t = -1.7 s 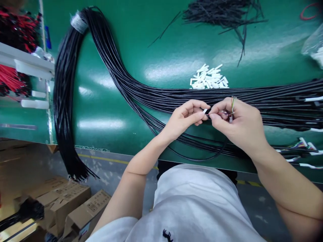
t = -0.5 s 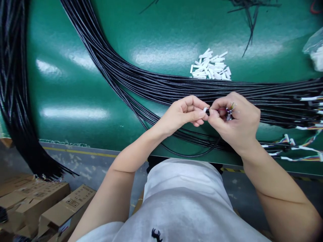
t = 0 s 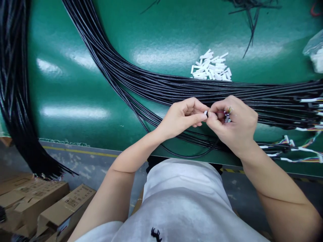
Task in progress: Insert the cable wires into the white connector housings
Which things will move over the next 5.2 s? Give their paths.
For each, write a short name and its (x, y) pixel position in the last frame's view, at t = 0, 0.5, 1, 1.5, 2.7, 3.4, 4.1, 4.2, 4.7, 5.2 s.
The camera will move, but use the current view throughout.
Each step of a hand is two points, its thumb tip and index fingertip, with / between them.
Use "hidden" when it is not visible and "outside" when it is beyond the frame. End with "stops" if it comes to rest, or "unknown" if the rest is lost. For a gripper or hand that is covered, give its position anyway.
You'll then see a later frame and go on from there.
white connector housing: (206, 113) (199, 103) (202, 106) (204, 106) (205, 108) (205, 109) (199, 103) (199, 104) (202, 104) (205, 107)
black cable with colored wires: (207, 153) (209, 151) (212, 153) (213, 156) (209, 152) (210, 152) (211, 154) stops
left hand: (216, 120)/(207, 113) (204, 105)/(205, 102) (208, 106)/(207, 104) (211, 104)/(209, 108) (211, 108)/(210, 105) (215, 113)/(207, 108) (203, 105)/(205, 101) (204, 104)/(204, 102) (209, 98)/(204, 105) (215, 107)/(202, 111)
right hand: (211, 112)/(211, 118) (217, 102)/(218, 102) (218, 100)/(223, 102) (208, 109)/(219, 111) (214, 109)/(218, 115) (216, 109)/(216, 114) (218, 99)/(220, 103) (220, 97)/(221, 102) (216, 102)/(217, 106) (208, 111)/(210, 110)

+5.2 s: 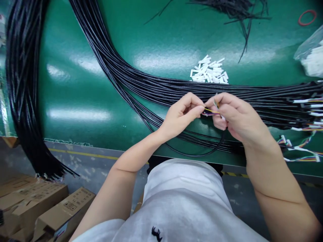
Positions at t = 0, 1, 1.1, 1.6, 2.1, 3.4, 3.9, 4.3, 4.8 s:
left hand: (212, 107)/(201, 111) (210, 108)/(206, 106) (210, 109)/(206, 107) (213, 114)/(203, 110) (206, 103)/(205, 105) (211, 107)/(206, 107) (211, 104)/(206, 108) (217, 111)/(205, 113) (211, 99)/(200, 108)
right hand: (206, 111)/(209, 111) (214, 110)/(213, 112) (213, 110)/(212, 112) (209, 111)/(210, 114) (207, 112)/(209, 106) (213, 102)/(220, 104) (211, 106)/(219, 108) (202, 113)/(214, 115) (221, 94)/(224, 102)

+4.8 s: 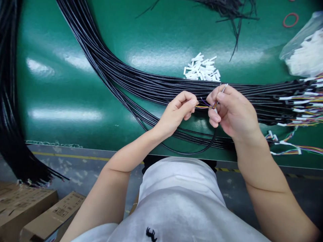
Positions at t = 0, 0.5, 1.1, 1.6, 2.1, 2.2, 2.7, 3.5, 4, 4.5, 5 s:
left hand: (204, 97)/(194, 105) (205, 101)/(196, 107) (205, 104)/(201, 100) (206, 107)/(199, 103) (203, 104)/(199, 101) (200, 101)/(197, 98) (197, 100)/(195, 97) (197, 100)/(194, 97) (196, 100)/(195, 96) (199, 102)/(198, 99) (199, 103)/(198, 101)
right hand: (214, 91)/(217, 99) (199, 110)/(204, 107) (208, 106)/(210, 109) (204, 106)/(208, 110) (203, 108)/(207, 108) (204, 104)/(208, 103) (215, 90)/(217, 96) (205, 103)/(211, 103) (219, 91)/(223, 95) (202, 107)/(205, 104) (206, 106)/(207, 108)

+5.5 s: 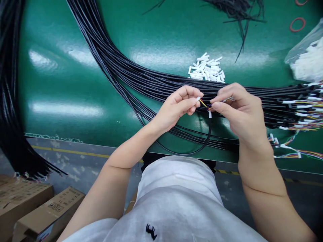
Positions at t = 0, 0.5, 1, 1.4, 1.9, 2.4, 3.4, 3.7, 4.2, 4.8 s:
white connector housing: (198, 99) (203, 103) (200, 103) (211, 100) (213, 95) (195, 101) (200, 103) (202, 104) stops
black cable with colored wires: (201, 149) (199, 151) (199, 151) (202, 152) (203, 151) (204, 155) (207, 152) (208, 149) stops
left hand: (203, 100)/(201, 96) (207, 102)/(207, 99) (209, 111)/(211, 94) (212, 118)/(207, 102) (211, 115)/(204, 115) (205, 101)/(202, 103) (206, 98)/(202, 101) (209, 102)/(204, 103) (209, 108)/(201, 108) (211, 106)/(203, 104)
right hand: (209, 105)/(211, 104) (203, 110)/(207, 109) (201, 109)/(205, 110) (203, 106)/(210, 105) (211, 98)/(214, 98) (211, 115)/(214, 113) (209, 109)/(212, 103) (206, 106)/(215, 104) (206, 108)/(205, 110) (208, 105)/(214, 104)

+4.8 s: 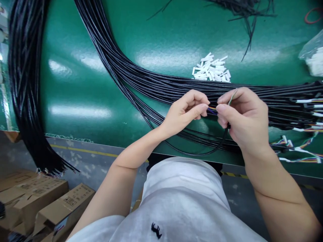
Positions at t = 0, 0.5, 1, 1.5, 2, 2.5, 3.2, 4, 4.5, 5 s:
white connector housing: (207, 106) (204, 104) (206, 107) (207, 108) (206, 108) (206, 108) (206, 111) (197, 97) (194, 96) (196, 98)
left hand: (214, 107)/(207, 105) (211, 101)/(208, 102) (213, 107)/(207, 104) (211, 110)/(210, 105) (212, 107)/(208, 105) (213, 110)/(208, 105) (215, 114)/(205, 108) (200, 94)/(197, 95) (198, 94)/(194, 94) (199, 96)/(195, 96)
right hand: (212, 107)/(218, 105) (208, 113)/(211, 118) (209, 114)/(210, 117) (213, 110)/(215, 117) (216, 111)/(216, 117) (215, 111)/(216, 116) (213, 111)/(214, 116) (213, 101)/(213, 102) (220, 95)/(221, 98) (217, 98)/(223, 104)

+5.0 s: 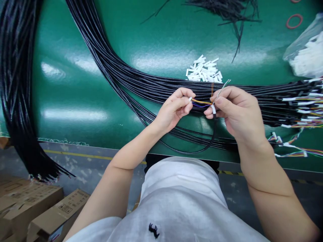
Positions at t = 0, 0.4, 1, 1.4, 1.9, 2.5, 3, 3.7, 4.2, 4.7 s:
white connector housing: (190, 99) (197, 105) (197, 103) (200, 104) (198, 106) (199, 108) (199, 108) (195, 102) (199, 104) (197, 104)
left hand: (193, 97)/(189, 97) (204, 101)/(199, 103) (203, 99)/(201, 100) (203, 102)/(203, 101) (204, 103)/(199, 104) (208, 111)/(197, 106) (208, 113)/(198, 108) (200, 98)/(198, 101) (206, 105)/(196, 107) (202, 106)/(193, 109)
right hand: (209, 98)/(216, 104) (205, 107)/(210, 109) (205, 108)/(207, 111) (210, 108)/(209, 112) (209, 109)/(205, 113) (205, 111)/(205, 114) (206, 112)/(205, 115) (203, 110)/(201, 108) (205, 111)/(206, 113) (202, 112)/(202, 111)

